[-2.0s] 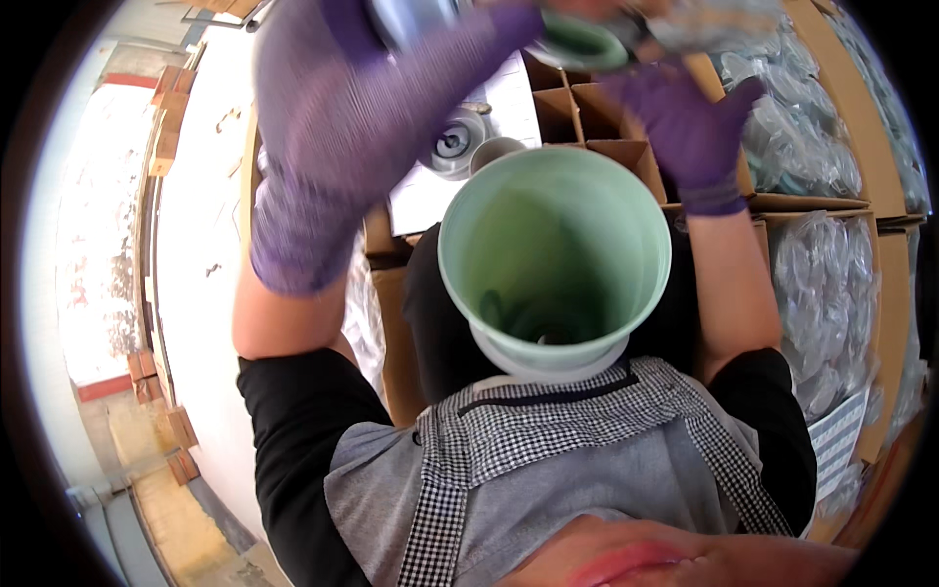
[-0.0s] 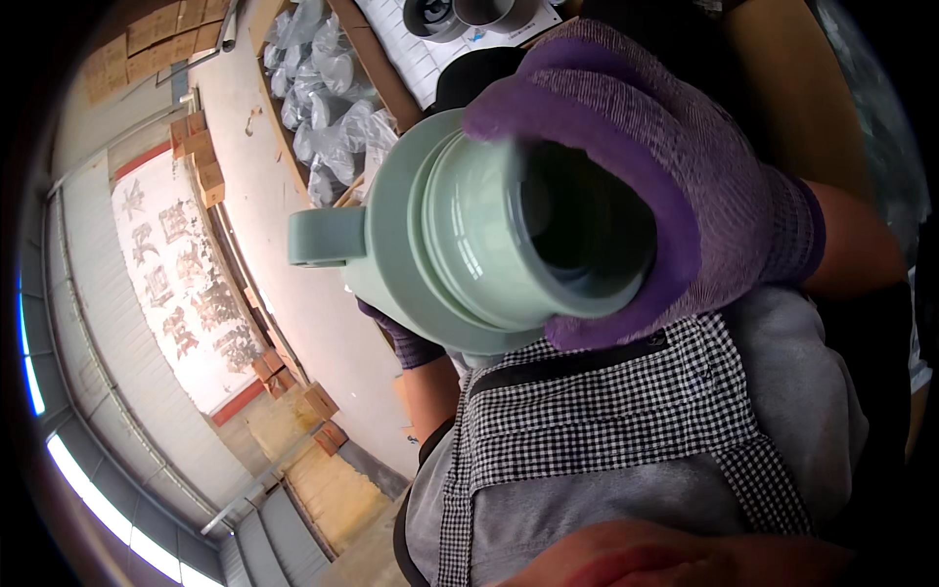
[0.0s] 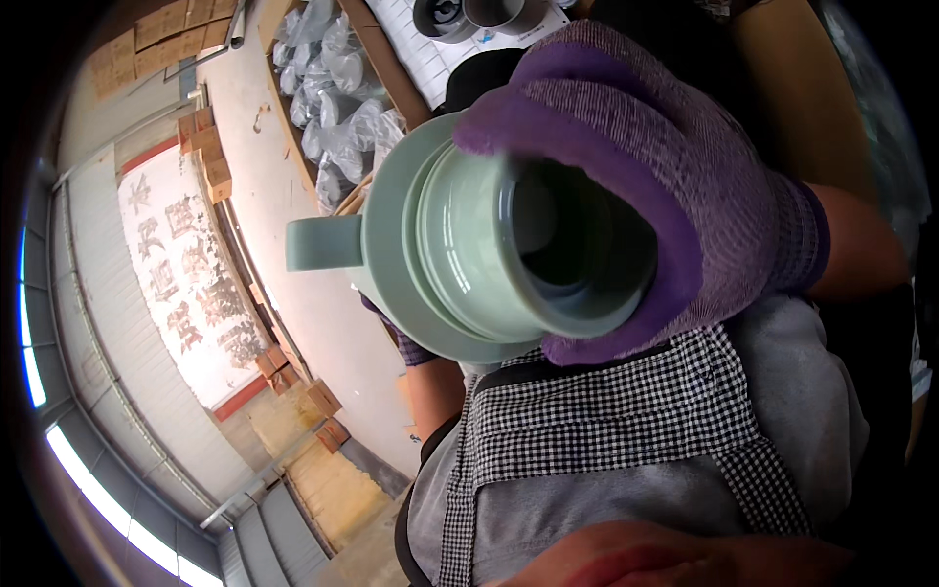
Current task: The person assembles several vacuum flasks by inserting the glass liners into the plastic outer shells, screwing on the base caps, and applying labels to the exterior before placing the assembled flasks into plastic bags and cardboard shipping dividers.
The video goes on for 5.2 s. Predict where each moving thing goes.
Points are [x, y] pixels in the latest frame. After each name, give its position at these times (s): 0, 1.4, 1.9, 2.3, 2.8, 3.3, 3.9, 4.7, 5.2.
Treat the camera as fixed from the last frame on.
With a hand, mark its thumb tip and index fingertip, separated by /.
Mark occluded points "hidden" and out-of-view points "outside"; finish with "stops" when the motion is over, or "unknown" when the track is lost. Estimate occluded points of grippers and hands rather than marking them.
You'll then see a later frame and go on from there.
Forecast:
green plastic flask shell: [440, 242] [462, 255] [464, 226] [448, 258] [457, 217] [479, 205] [513, 217] [421, 200] [517, 106]
silvered glass liner with stopper: hidden [582, 265] [624, 216] [566, 291] [619, 173] [625, 89] hidden hidden [498, 56]
grey cup lid: [506, 12] [506, 12] [506, 12] [506, 12] [493, 10] [649, 124] [677, 152] [584, 242] hidden
grey base cap with black screw plug: [442, 18] [442, 18] [442, 18] [442, 18] [442, 18] [442, 18] [442, 18] [442, 18] [422, 30]
small blue and white barcode sticker: hidden hidden hidden hidden [345, 238] [364, 272] [395, 271] [310, 187] hidden
left hand: [366, 281]/[379, 250] [396, 236]/[407, 210] [382, 265]/[397, 238] [389, 274]/[406, 244] [338, 276]/[350, 252] [366, 319]/[379, 290] [395, 294]/[407, 273] [279, 256]/[287, 212] [331, 144]/[343, 83]
right hand: [571, 306]/[492, 141] [591, 339]/[501, 141] [595, 310]/[535, 108] [599, 380]/[500, 179] [526, 18]/outside [677, 153]/[633, 95] [668, 212]/[655, 91] [612, 107]/[576, 61] [435, 22]/[395, 16]

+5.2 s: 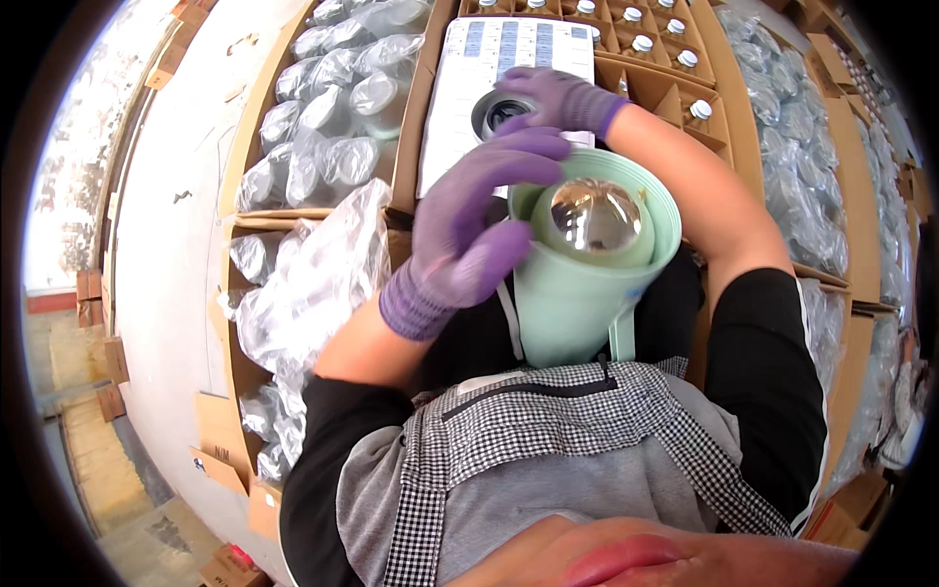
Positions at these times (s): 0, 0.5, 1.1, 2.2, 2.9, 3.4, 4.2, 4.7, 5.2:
green plastic flask shell: [584, 271] [565, 267] [570, 309] [615, 298] [587, 306] [609, 312] [674, 372] [643, 296] [601, 352]
silvered glass liner with stopper: [593, 223] [573, 216] hidden hidden hidden hidden hidden hidden hidden
grey base cap with black screw plug: [503, 116] [526, 70] [618, 217] [707, 197] [654, 227] [661, 238] [785, 434] [733, 223] [670, 310]
small blue and white barcode sticker: hidden hidden [645, 299] [693, 268] [662, 310] hidden hidden hidden hidden
left hand: [523, 224]/[544, 169] [479, 59]/[475, 26] [526, 273]/[591, 185] [717, 234]/[678, 149] [613, 183]/[618, 130] [587, 132]/[615, 113] [703, 221]/[712, 247] [598, 311]/[602, 269] [623, 357]/[648, 241]
right hand: [521, 122]/[498, 86] [574, 13]/outside [689, 169]/[644, 134] [698, 132]/[638, 108] [742, 269]/[663, 168] [694, 356]/[704, 259] [730, 485]/[790, 428] [785, 209]/[742, 199] [719, 173]/[682, 195]

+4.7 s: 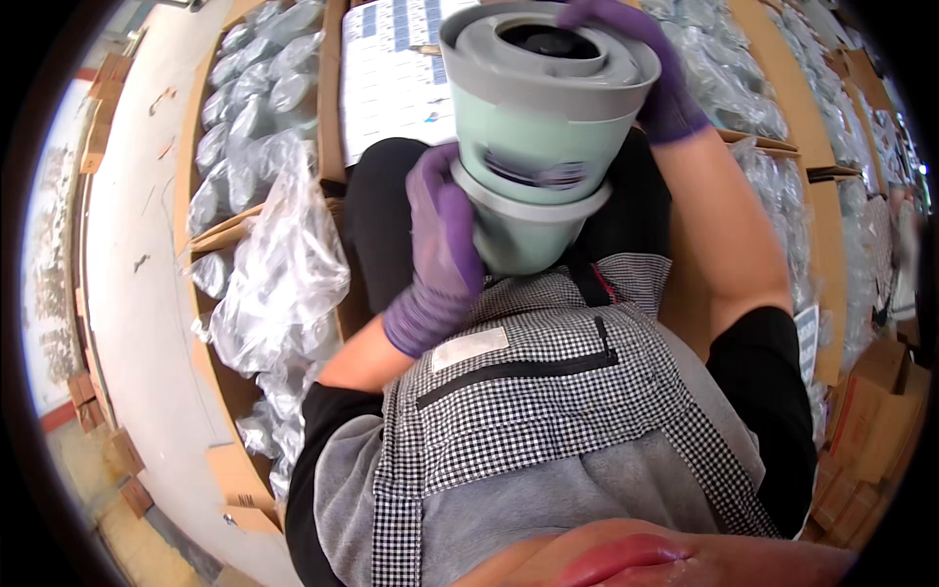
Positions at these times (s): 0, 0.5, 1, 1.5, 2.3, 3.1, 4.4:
green plastic flask shell: [536, 176] [494, 231] [487, 190] [483, 197] [422, 173] [468, 157] [489, 154]
grey base cap with black screw plug: [549, 59] [512, 137] [496, 105] [513, 125] [481, 115] [508, 109] [503, 51]
left hand: [470, 180]/[475, 155] [485, 194]/[469, 95] [451, 142]/[465, 124] [469, 161]/[477, 134] [414, 34]/[420, 27] [411, 41]/outside [479, 44]/[474, 46]
right hand: [596, 30]/[564, 45] [529, 33]/[498, 59] [551, 68]/[519, 72] [501, 108]/[503, 95] [517, 101]/[486, 110] outside [527, 114]/[538, 119]

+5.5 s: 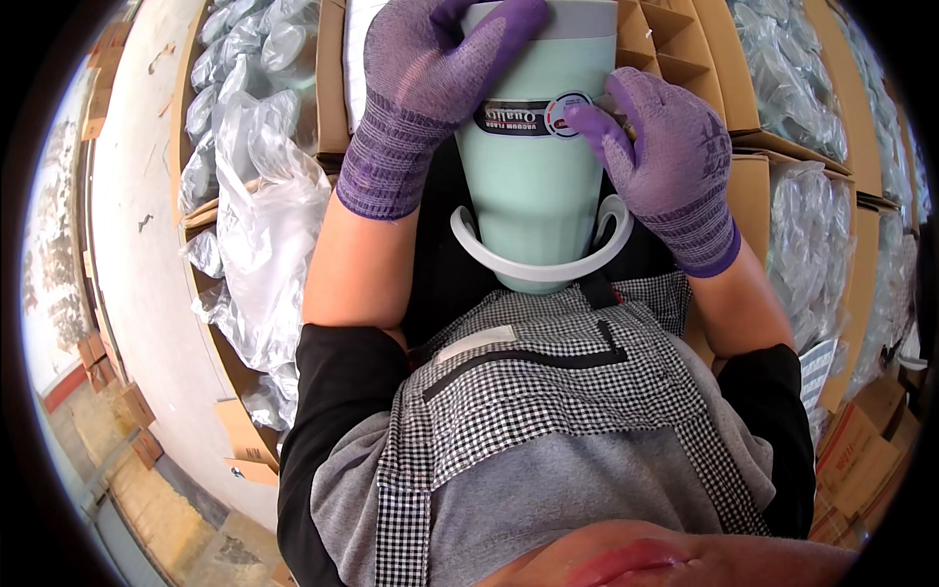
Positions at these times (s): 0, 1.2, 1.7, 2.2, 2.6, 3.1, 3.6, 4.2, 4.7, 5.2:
green plastic flask shell: [531, 161] [548, 175] [590, 245] [558, 251] [498, 181] [515, 164] [537, 147] [539, 171] [539, 187] [519, 194]
grey base cap with black screw plug: [565, 19] [552, 29] [685, 58] [599, 38] [521, 33] [576, 21] [563, 32] [583, 16] [601, 7] outside
small scraper blade: hidden hidden hidden hidden hidden hidden [705, 198] [541, 133] [566, 134] [556, 64]
small blue and white barcode sticker: hidden hidden hidden hidden [530, 111] [555, 102] [522, 130] [522, 130] [524, 157] hidden
left hand: [534, 13]/[524, 7] [401, 2]/[497, 1] [758, 228]/[761, 90] [698, 77]/[624, 16] outside outside [502, 158]/[476, 37] [479, 181]/[472, 159] [507, 186]/[493, 159] [442, 141]/[457, 133]
right hand: [574, 123]/[609, 98] [727, 86]/[696, 61] outside outside [678, 85]/[668, 51] [602, 118]/[618, 109] [765, 162]/[713, 186] [648, 148]/[670, 61] [641, 128]/[577, 88] [657, 95]/[588, 75]

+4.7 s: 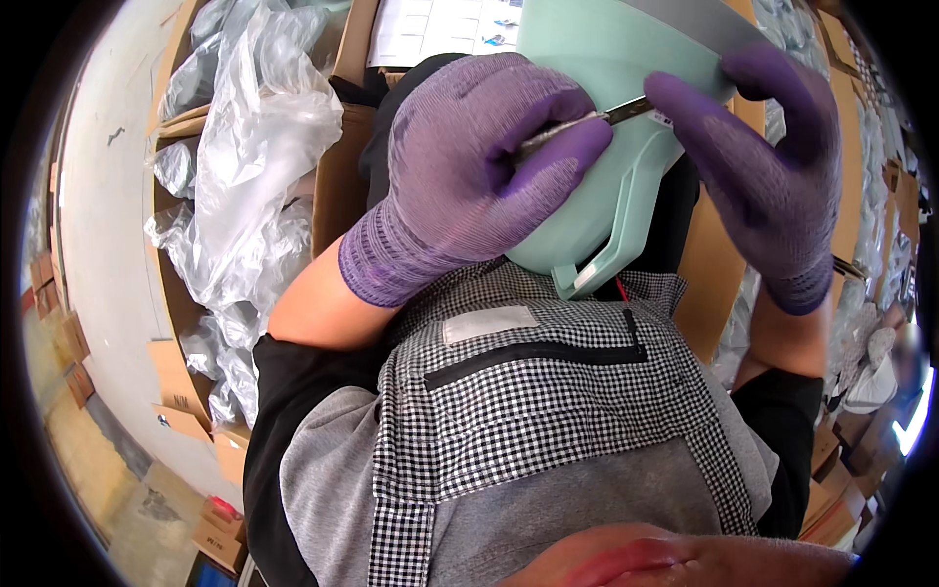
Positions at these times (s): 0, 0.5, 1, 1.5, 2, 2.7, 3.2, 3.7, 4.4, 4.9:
green plastic flask shell: [602, 154] [600, 153] [604, 148] [604, 177] [605, 153] [581, 145] [599, 152] [598, 162] [607, 165] [623, 214]
grey base cap with black screw plug: [712, 26] outside outside [764, 39] [721, 12] [664, 21] [623, 22] [626, 27] [646, 28] [608, 55]
small scraper blade: [594, 120] [566, 64] [574, 60] outside hidden hidden outside outside outside outside
small blue and white barcode sticker: [663, 114] hidden hidden hidden hidden [772, 103] [688, 111] [696, 113] hidden hidden
white sheet of labels: [448, 29] [448, 29] [448, 29] [448, 29] [448, 29] hidden hidden hidden hidden outside
left hand: [572, 144]/[565, 115] [515, 83]/[525, 82] [540, 74]/[549, 79] outside outside outside outside outside outside outside
right hand: [697, 131]/[669, 79] [721, 109]/[679, 72] [738, 131]/[670, 89] [759, 183]/[717, 145] [741, 134]/[700, 105] [780, 115]/[767, 102] [668, 113]/[677, 117] [684, 117]/[694, 114] [687, 116]/[693, 123] outside

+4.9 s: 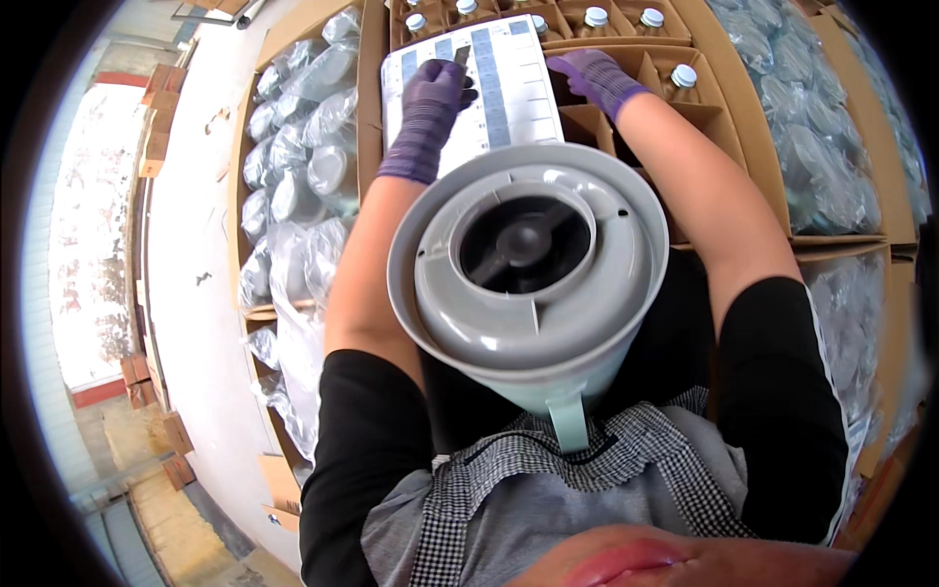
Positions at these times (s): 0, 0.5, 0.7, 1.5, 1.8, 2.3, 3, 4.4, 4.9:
green plastic flask shell: [550, 393] [550, 393] [550, 393] [550, 393] [550, 393] [550, 393] [550, 393] [550, 332] [549, 328]
grey base cap with black screw plug: [528, 257] [528, 257] [528, 257] [528, 257] [528, 257] [528, 257] [528, 257] [527, 222] [521, 216]
small scraper blade: [461, 62] outside [487, 4] [481, 7] outside [460, 181] [390, 358] [478, 306] [487, 305]
white sheet of labels: [484, 103] [499, 100] [495, 101] [511, 104] [481, 92] stops
long grey and white barcode label: hidden hidden hidden [518, 25] outside [557, 101] [613, 213] [556, 239] [562, 234]
left hand: [453, 60]/[457, 65] [508, 12]/[495, 7] [506, 13]/[485, 3] [503, 18]/[496, 21] outside [485, 178]/[504, 118] [482, 404]/[456, 245] [509, 301]/[476, 307] [527, 283]/[479, 276]
right hand: [547, 64]/[555, 67] [528, 16]/[523, 18] [520, 19]/[509, 16] [527, 37]/[515, 31] [549, 37]/[551, 36] [587, 40]/[576, 59] [663, 308]/[636, 304] [613, 270]/[651, 232] [582, 259]/[616, 155]

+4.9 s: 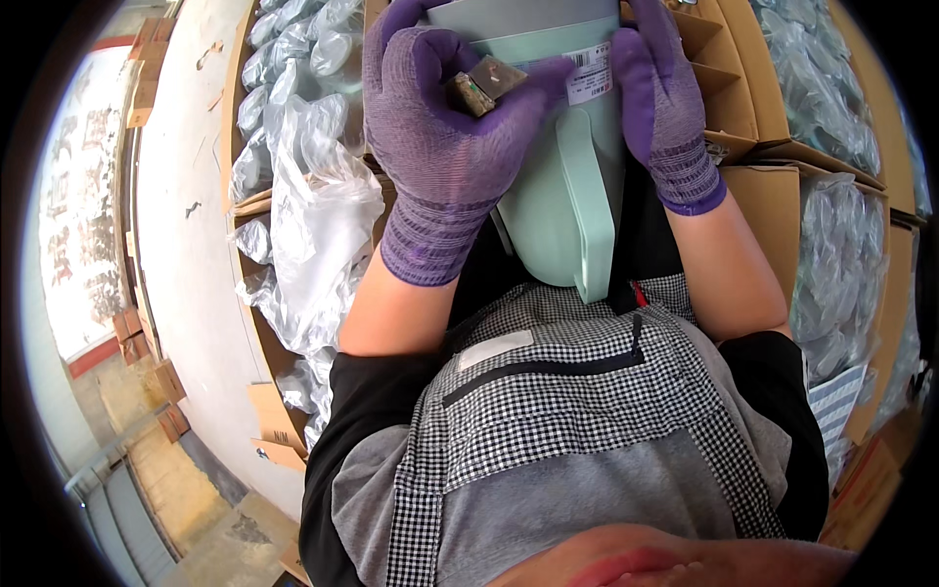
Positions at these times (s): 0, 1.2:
green plastic flask shell: [558, 169] [609, 153]
grey base cap with black screw plug: [525, 15] [639, 15]
small scraper blade: [486, 85] [423, 19]
long grey and white barcode label: [569, 76] [689, 124]
left hand: [536, 71]/[476, 57] [318, 171]/[299, 171]
right hand: [602, 50]/outside [457, 33]/[448, 25]

